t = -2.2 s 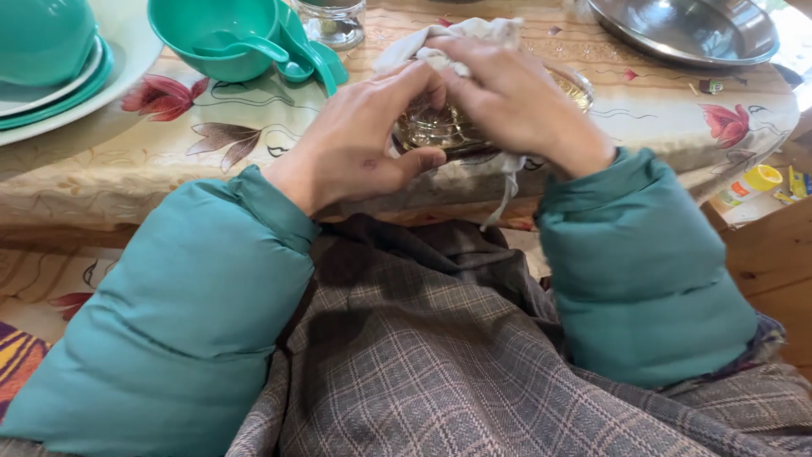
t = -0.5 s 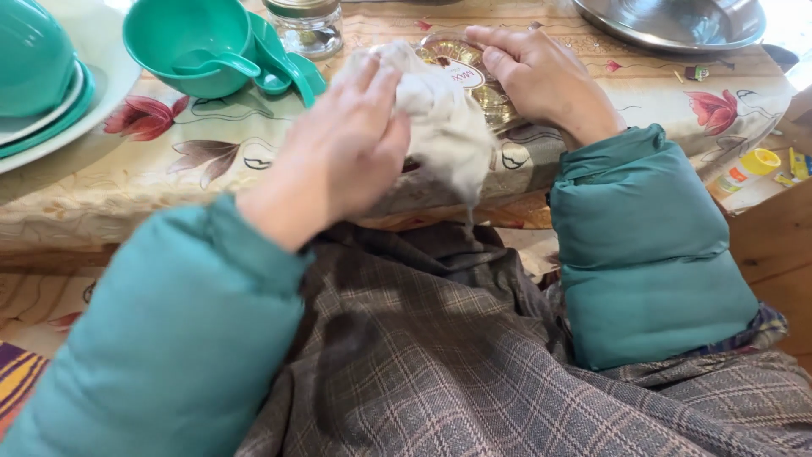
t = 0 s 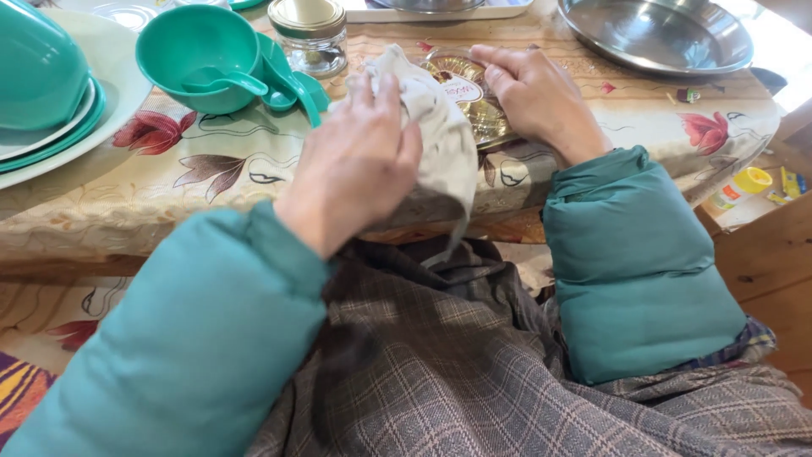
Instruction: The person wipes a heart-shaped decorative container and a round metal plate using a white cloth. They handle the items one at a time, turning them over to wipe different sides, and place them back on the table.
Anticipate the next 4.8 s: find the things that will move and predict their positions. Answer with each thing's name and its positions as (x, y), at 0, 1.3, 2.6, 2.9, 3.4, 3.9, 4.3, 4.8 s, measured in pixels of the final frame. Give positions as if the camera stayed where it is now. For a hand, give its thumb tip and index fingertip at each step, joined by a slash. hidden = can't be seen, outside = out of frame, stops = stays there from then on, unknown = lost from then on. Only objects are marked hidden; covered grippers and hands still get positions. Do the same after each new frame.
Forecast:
heart-shaped red and gold chocolate box: (454, 102) (436, 83) (429, 81) (404, 77) (419, 86) (425, 100) (425, 100) (439, 102)
white cloth: (425, 133) (414, 113) (395, 96) (487, 123) (472, 63) (453, 87) (438, 93) (481, 108)
left hand: (416, 119)/(388, 75) (401, 114)/(383, 63) (354, 128)/(385, 50) (452, 129)/(470, 125) (449, 117)/(420, 10) (443, 171)/(401, 85) (443, 182)/(406, 88) (444, 182)/(415, 96)
right hand: (485, 69)/(469, 49) (478, 71)/(480, 45) (493, 71)/(475, 49) (480, 73)/(469, 49) (475, 42)/(472, 21) (461, 84)/(437, 77) (469, 122)/(407, 87) (500, 115)/(452, 98)

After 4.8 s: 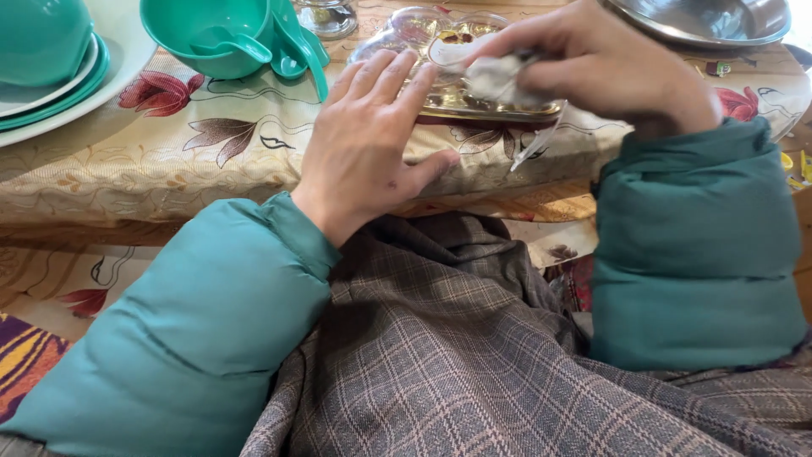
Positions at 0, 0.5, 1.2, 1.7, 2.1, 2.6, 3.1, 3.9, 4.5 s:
heart-shaped red and gold chocolate box: (457, 71) (474, 75) (473, 90) (473, 86) (479, 78) (477, 24) (445, 67) (438, 83) (428, 76)
white cloth: (500, 79) (499, 49) (447, 58) (457, 56) (540, 37) outside (556, 16) (412, 57) (428, 39)
left hand: (457, 157)/(431, 63) (450, 161)/(457, 83) (449, 164)/(469, 93) (449, 165)/(467, 91) (451, 154)/(416, 50) (448, 95)/(407, 8) (362, 23)/(403, 69) (360, 18)/(398, 65) (348, 19)/(382, 64)
right hand: (519, 86)/(469, 67) (532, 60)/(484, 46) (451, 68)/(424, 46) (463, 78)/(434, 60) (543, 37)/(525, 22) outside unknown

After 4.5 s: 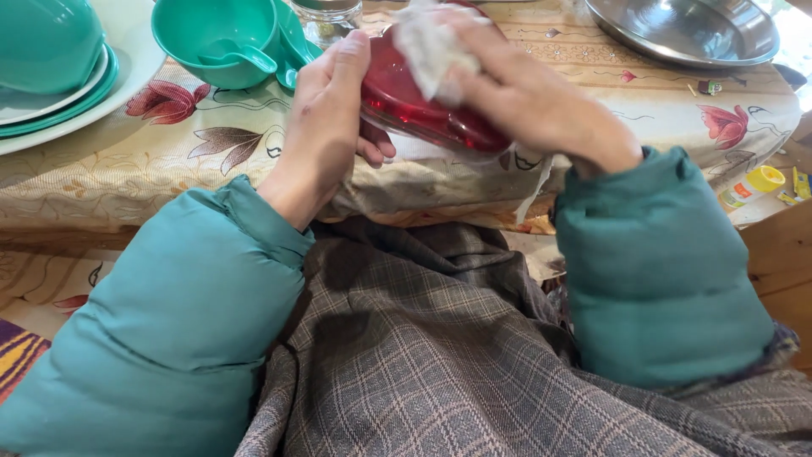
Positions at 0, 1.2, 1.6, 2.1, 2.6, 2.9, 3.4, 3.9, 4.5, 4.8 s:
heart-shaped red and gold chocolate box: (434, 86) (430, 60) (435, 72) (452, 80) (445, 62) (453, 54) (463, 80) (435, 35) (483, 82) (453, 92)
white cloth: (434, 51) (516, 34) (422, 88) (410, 90) (527, 27) (536, 14) (584, 2) outside (540, 11) (521, 4)
left hand: (358, 30)/(389, 74) (322, 16)/(371, 41) (332, 16)/(382, 66) (345, 21)/(365, 80) (315, 15)/(371, 24) (369, 21)/(390, 23) (391, 48)/(396, 33) (355, 20)/(355, 3) (430, 75)/(438, 97) (394, 47)/(421, 57)
right hand: (449, 74)/(441, 20) (498, 28)/(480, 20) (421, 76)/(395, 26) (407, 92)/(379, 38) (526, 12)/(542, 10) outside outside outside outside (519, 1)/outside

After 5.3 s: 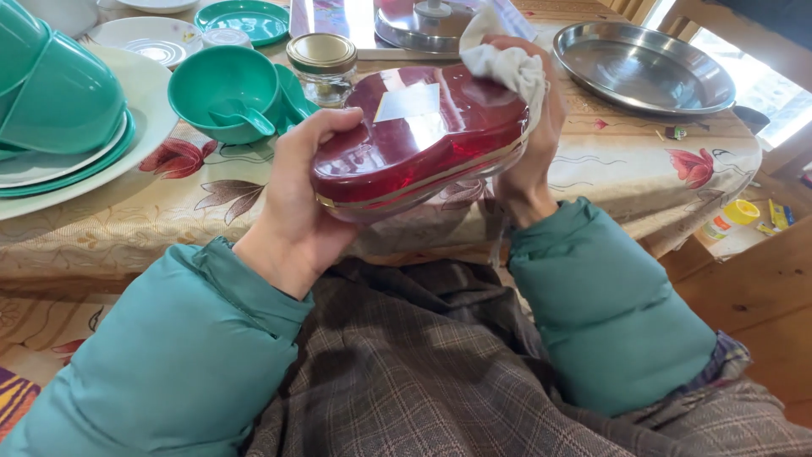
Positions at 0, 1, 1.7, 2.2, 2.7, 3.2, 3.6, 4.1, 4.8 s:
heart-shaped red and gold chocolate box: (421, 137) (409, 136) (399, 128) (392, 121) (393, 121) (391, 122) (345, 93) (479, 93) (421, 141)
white cloth: (507, 66) (503, 69) (500, 91) (479, 89) (478, 90) (472, 91) (399, 139) (605, 79) (424, 107)
left hand: (356, 114)/(375, 116) (346, 112)/(373, 113) (336, 109)/(356, 113) (352, 109)/(379, 106) (358, 111)/(376, 107) (364, 115)/(383, 107) (335, 90)/(377, 95) (363, 105)/(348, 83) (381, 104)/(396, 105)
right hand: (501, 79)/(491, 53) (519, 82)/(483, 56) (532, 75)/(472, 54) (471, 100)/(445, 92) (488, 100)/(448, 103) (487, 94)/(449, 100) (363, 176)/(365, 120) (657, 4)/outside (401, 152)/(367, 78)

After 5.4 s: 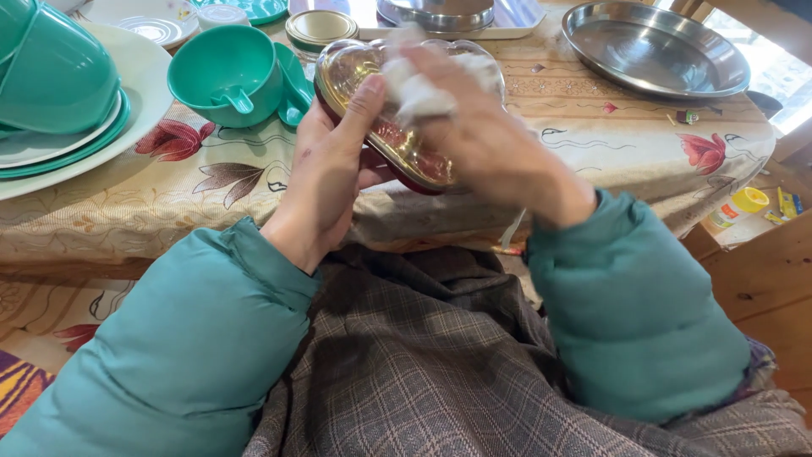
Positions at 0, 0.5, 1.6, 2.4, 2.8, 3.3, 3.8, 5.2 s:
white cloth: (425, 86) (416, 90) (443, 67) (418, 88) (469, 74) (471, 74) (476, 77) (412, 108)
right hand: (412, 108)/(399, 47) (393, 105)/(388, 46) (425, 86)/(412, 54) (400, 92)/(394, 37) (460, 80)/(470, 32) (469, 94)/(476, 30) (468, 72)/(482, 25) (380, 113)/(391, 30)

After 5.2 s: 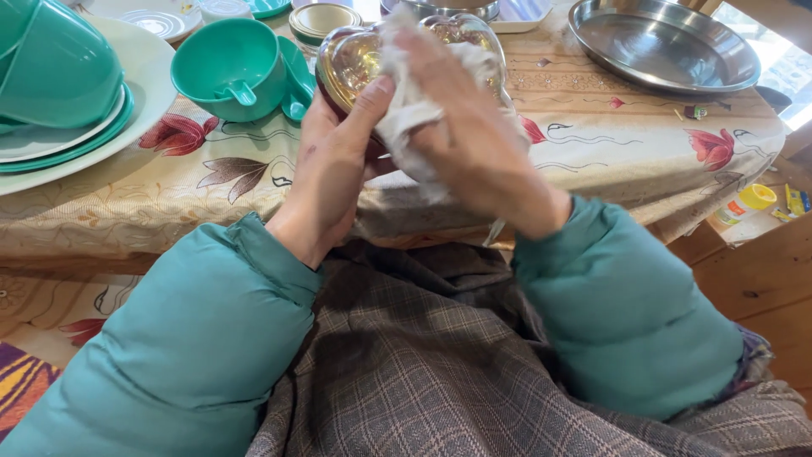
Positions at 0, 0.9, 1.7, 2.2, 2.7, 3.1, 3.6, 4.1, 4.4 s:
heart-shaped red and gold chocolate box: (409, 91) (410, 90) (430, 107) (455, 143) (456, 143) (458, 145) (450, 139) stops
white cloth: (416, 102) (415, 110) (486, 65) (493, 67) (500, 74) (440, 87) (446, 65) (447, 60) (488, 85)
left hand: (387, 80)/(388, 62) (387, 77)/(383, 52) (389, 84)/(392, 68) (412, 104)/(414, 117) (416, 107)/(413, 116) (413, 106)/(409, 114) (413, 93)/(425, 83) (396, 108)/(396, 109) (404, 100)/(417, 106)
right hand: (384, 107)/(395, 22) (394, 132)/(393, 17) (483, 65)/(494, 13) (496, 43)/(485, 85) (513, 42)/(493, 76) (439, 73)/(428, 36) (417, 102)/(395, 43) (382, 141)/(351, 69) (488, 57)/(476, 54)

